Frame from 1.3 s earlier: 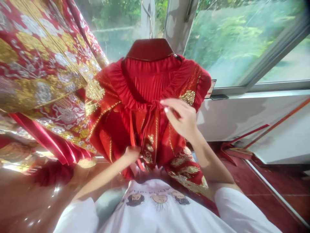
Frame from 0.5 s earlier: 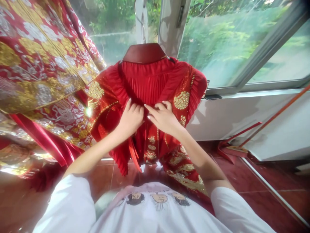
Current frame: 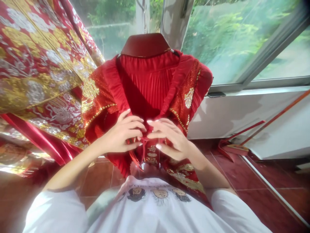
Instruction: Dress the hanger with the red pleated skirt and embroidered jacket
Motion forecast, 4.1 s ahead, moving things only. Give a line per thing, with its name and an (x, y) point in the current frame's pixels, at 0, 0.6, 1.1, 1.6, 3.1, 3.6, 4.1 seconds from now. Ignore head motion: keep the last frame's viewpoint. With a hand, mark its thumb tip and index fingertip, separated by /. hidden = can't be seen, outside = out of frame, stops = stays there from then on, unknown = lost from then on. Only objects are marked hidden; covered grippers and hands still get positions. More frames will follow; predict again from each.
red pleated skirt with gold embroidery: (148, 115) (147, 116) (148, 115) (147, 113) hidden (148, 125) (147, 141)
left hand: (140, 140)/(138, 141) (138, 117)/(140, 116) (136, 118)/(139, 120) (137, 119)/(140, 123) unknown
right hand: (157, 140)/(149, 119) (144, 127)/(140, 127) (146, 125)/(143, 126) (144, 123)/(143, 129) unknown

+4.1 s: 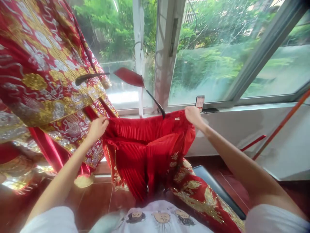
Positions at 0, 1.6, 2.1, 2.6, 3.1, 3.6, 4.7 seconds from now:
red pleated skirt with gold embroidery: (148, 152) (146, 144) (142, 131) (148, 134) (152, 135) (156, 132) (157, 129)
red-brown hanger with black arms: (129, 77) (145, 78) hidden hidden (142, 78) stops
right hand: (177, 108)/(179, 109) (194, 96)/(197, 101) unknown

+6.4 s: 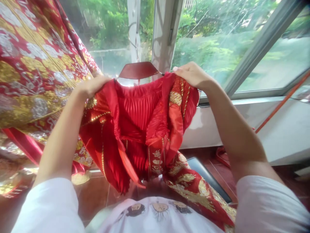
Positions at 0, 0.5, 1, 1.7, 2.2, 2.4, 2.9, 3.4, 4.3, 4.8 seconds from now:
red pleated skirt with gold embroidery: (141, 133) (140, 133) (144, 132) (141, 134) (141, 132) (140, 131) (141, 130) (139, 132) (144, 129) (143, 122)
right hand: (173, 70)/(180, 80) (179, 103)/(185, 110) (188, 88)/(187, 92) (176, 80)/(179, 87) (191, 121)/(188, 120) (179, 137)/(175, 137) (170, 88)/(170, 73) (178, 106)/(185, 90) (168, 138)/(171, 137) (156, 139)/(154, 141)

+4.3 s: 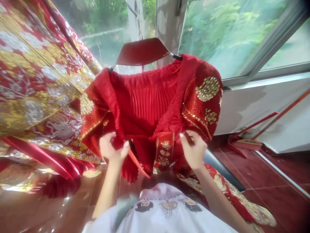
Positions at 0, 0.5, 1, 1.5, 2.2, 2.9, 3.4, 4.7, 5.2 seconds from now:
red pleated skirt with gold embroidery: (151, 126) (151, 121) (152, 118) (151, 124) (166, 139) (148, 121) (145, 121) (149, 120) (150, 119)
left hand: (122, 135)/(112, 132) (136, 136)/(135, 142) (144, 121)/(141, 126) (142, 128)/(133, 132) (183, 111)/(169, 112) (146, 137)/(144, 137) (151, 145)/(150, 143) (152, 141)/(154, 144) unknown
right hand: (179, 134)/(182, 132) (168, 140)/(166, 144) (158, 133)/(155, 134) (149, 48)/(156, 54) (151, 45)/(170, 50) (170, 90)/(169, 78) (152, 138)/(152, 139) (153, 138)/(157, 146) (148, 134)/(156, 140)

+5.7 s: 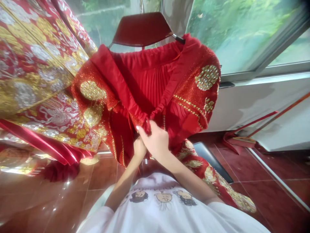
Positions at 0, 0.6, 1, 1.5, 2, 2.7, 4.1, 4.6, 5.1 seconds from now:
left hand: (145, 137)/(146, 141) (146, 139)/(146, 145) (146, 140)/(146, 145) (139, 132)/(144, 135) (143, 138)/(149, 144) (144, 141)/(148, 137) (143, 130)/(135, 132) (149, 140)/(148, 138) (143, 138)/(142, 135)
right hand: (141, 128)/(147, 126) (146, 123)/(146, 115) (147, 123)/(145, 122) (143, 149)/(144, 154) (146, 131)/(147, 133) (149, 140)/(148, 142) (147, 142)/(146, 145) stops

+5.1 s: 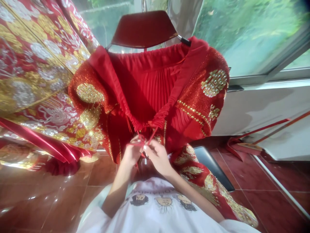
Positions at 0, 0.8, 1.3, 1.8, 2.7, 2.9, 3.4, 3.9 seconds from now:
red pleated skirt with gold embroidery: (150, 113) (151, 113) (152, 114) (152, 113) (150, 114) (152, 115) (154, 119) (151, 120)
left hand: (142, 143)/(141, 139) (143, 142)/(145, 141) (143, 141)/(151, 139) (152, 140)/(151, 142) (145, 143)/(146, 144) (147, 139)/(153, 142) (103, 125)/(100, 125) (126, 113)/(120, 106)
right hand: (143, 146)/(143, 149) (145, 146)/(143, 148) (145, 147)/(145, 151) (146, 148)/(146, 150) (149, 145)/(148, 147) (149, 145)/(148, 148) (199, 121)/(193, 121) (177, 108)/(175, 110)

